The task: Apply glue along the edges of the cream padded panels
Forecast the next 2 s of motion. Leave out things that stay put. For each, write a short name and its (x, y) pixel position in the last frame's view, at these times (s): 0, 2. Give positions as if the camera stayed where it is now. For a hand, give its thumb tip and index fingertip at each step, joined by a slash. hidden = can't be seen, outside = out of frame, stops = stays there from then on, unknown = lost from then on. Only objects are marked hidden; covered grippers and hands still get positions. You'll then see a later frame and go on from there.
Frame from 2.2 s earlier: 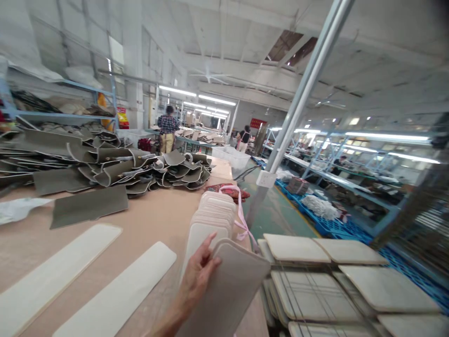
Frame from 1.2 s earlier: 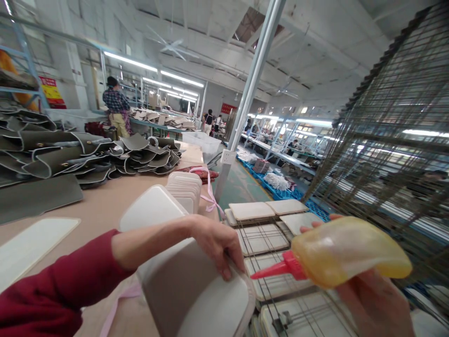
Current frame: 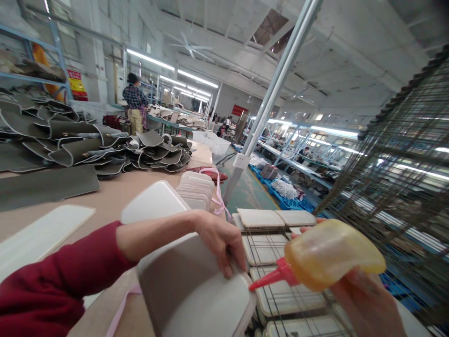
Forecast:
left hand: (227, 290)/(244, 286) (226, 238)/(236, 245)

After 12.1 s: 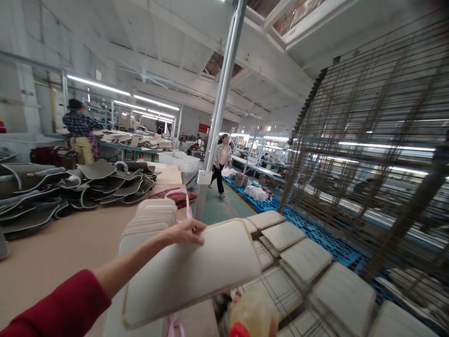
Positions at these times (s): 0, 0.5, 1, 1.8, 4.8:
yellow glue bottle with red nozzle: hidden (306, 270) (308, 278) (324, 299) hidden
cream padded panel: (193, 270) (172, 288) (137, 319) (128, 317) (182, 278)

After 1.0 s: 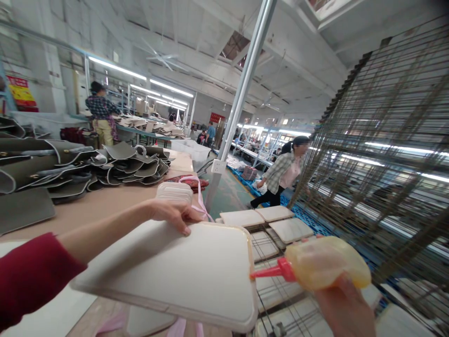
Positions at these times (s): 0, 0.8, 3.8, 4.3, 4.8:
yellow glue bottle with red nozzle: (323, 264) (338, 283) hidden hidden (280, 235)
cream padded panel: (175, 271) (170, 269) (203, 249) (205, 240) (211, 248)
left hand: (192, 237)/(192, 234) (189, 238)/(198, 240) (205, 216)/(207, 218) (207, 209)/(205, 210) (217, 216)/(218, 215)
right hand: (337, 269)/(322, 247) (344, 292)/(341, 268) unknown

